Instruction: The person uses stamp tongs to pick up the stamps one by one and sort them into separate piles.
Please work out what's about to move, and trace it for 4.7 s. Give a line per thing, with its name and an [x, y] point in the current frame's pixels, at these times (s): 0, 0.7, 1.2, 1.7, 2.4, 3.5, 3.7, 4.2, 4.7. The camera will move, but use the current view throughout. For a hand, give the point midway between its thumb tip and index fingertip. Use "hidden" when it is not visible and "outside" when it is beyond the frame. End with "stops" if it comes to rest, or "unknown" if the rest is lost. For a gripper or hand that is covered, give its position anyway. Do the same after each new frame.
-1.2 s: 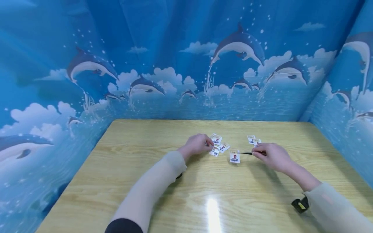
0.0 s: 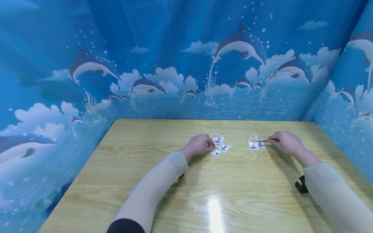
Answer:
metal stamp tongs: [265, 140] [269, 139] [246, 139] [232, 146] [229, 146] [226, 145] [225, 145] [226, 149] [224, 162]
white stamp with orange-brown figure: [217, 149] [217, 149] [217, 149] [217, 149] [217, 149] [217, 149] [217, 148] [216, 153] [214, 168]
left hand: [214, 149] [213, 149] [213, 149] [213, 149] [213, 150] [213, 150] [212, 149] [212, 153] [209, 167]
right hand: [269, 141] [272, 140] [250, 140] [235, 146] [232, 146] [228, 145] [229, 145] [230, 149] [228, 162]

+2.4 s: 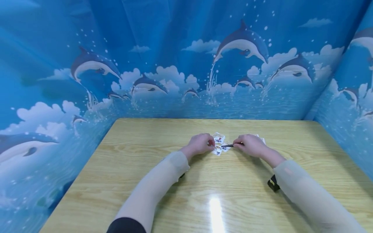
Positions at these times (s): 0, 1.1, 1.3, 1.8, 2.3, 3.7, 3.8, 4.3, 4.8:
metal stamp tongs: [230, 146] [227, 144] [226, 144] [228, 148] [226, 162] [223, 162] stops
white stamp with orange-brown figure: [218, 148] [218, 148] [218, 147] [217, 152] [215, 167] [214, 169] stops
left hand: [214, 149] [214, 149] [213, 148] [213, 152] [210, 167] stops
right hand: [233, 146] [230, 145] [230, 144] [232, 148] [229, 161] [226, 162] stops

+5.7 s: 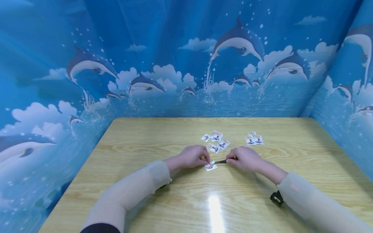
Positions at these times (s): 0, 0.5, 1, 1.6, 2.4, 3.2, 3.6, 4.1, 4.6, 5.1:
metal stamp tongs: [223, 161] [223, 160] [223, 161] [233, 157] [288, 138] [293, 141] [292, 140] [286, 136] [240, 141] [230, 148]
white stamp with orange-brown figure: [211, 166] [213, 165] [212, 164] [221, 159] [274, 138] [280, 142] stops
left hand: [208, 164] [210, 166] [210, 165] [210, 156] [210, 151] stops
right hand: [226, 162] [226, 160] [226, 162] [237, 156] [293, 137] [298, 141] [297, 140] [290, 136] [244, 142] [232, 148]

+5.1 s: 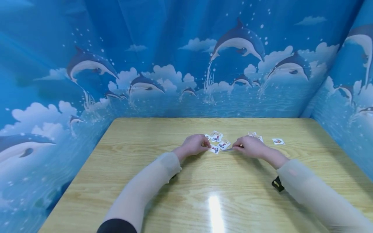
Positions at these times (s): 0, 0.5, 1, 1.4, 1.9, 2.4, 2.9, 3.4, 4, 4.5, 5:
metal stamp tongs: [230, 149] [227, 147] [225, 148] [222, 152] [222, 149] [222, 151] [221, 150] [221, 151] [248, 140] [267, 137] [262, 142]
white stamp with dark figure: [214, 150] [214, 150] [214, 149] [212, 153] [213, 153] [210, 154] [210, 154] [211, 154] [236, 142] [253, 139] [250, 145]
left hand: [209, 149] [209, 149] [208, 149] [208, 151] [208, 152] [208, 151] [209, 154] [208, 153] [216, 150] [220, 148] [220, 148]
right hand: [232, 149] [229, 147] [226, 147] [224, 152] [224, 149] [224, 150] [224, 150] [224, 149] [251, 140] [270, 137] [265, 142]

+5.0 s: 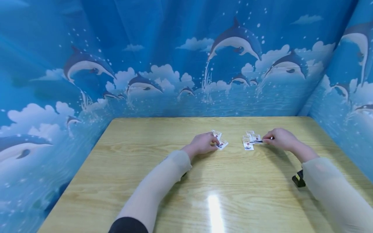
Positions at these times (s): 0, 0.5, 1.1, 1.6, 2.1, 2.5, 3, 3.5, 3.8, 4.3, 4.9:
metal stamp tongs: [260, 141] [261, 141] [245, 138] [236, 140] [233, 141] [232, 141] [234, 141] [231, 142] [230, 141] [233, 144] [237, 143]
right hand: [263, 141] [265, 142] [248, 138] [239, 140] [236, 141] [235, 140] [237, 140] [234, 141] [233, 141] [235, 143] [240, 142]

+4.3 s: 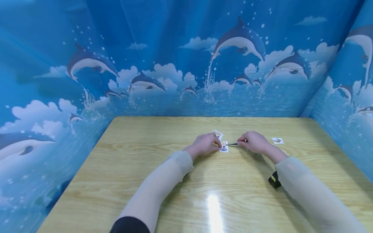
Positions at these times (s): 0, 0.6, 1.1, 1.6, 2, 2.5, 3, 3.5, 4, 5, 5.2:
metal stamp tongs: [235, 144] [240, 143] [257, 143] [274, 141] [269, 142] [267, 142] [268, 137] [241, 132] [230, 134] stops
white stamp with dark figure: [224, 147] [228, 147] [244, 146] [261, 144] [258, 145] stops
left hand: [220, 149] [218, 145] [215, 137] stops
right hand: [237, 143] [242, 142] [261, 143] [278, 141] [273, 142] [271, 142] [271, 138] [243, 132] [233, 133] stops

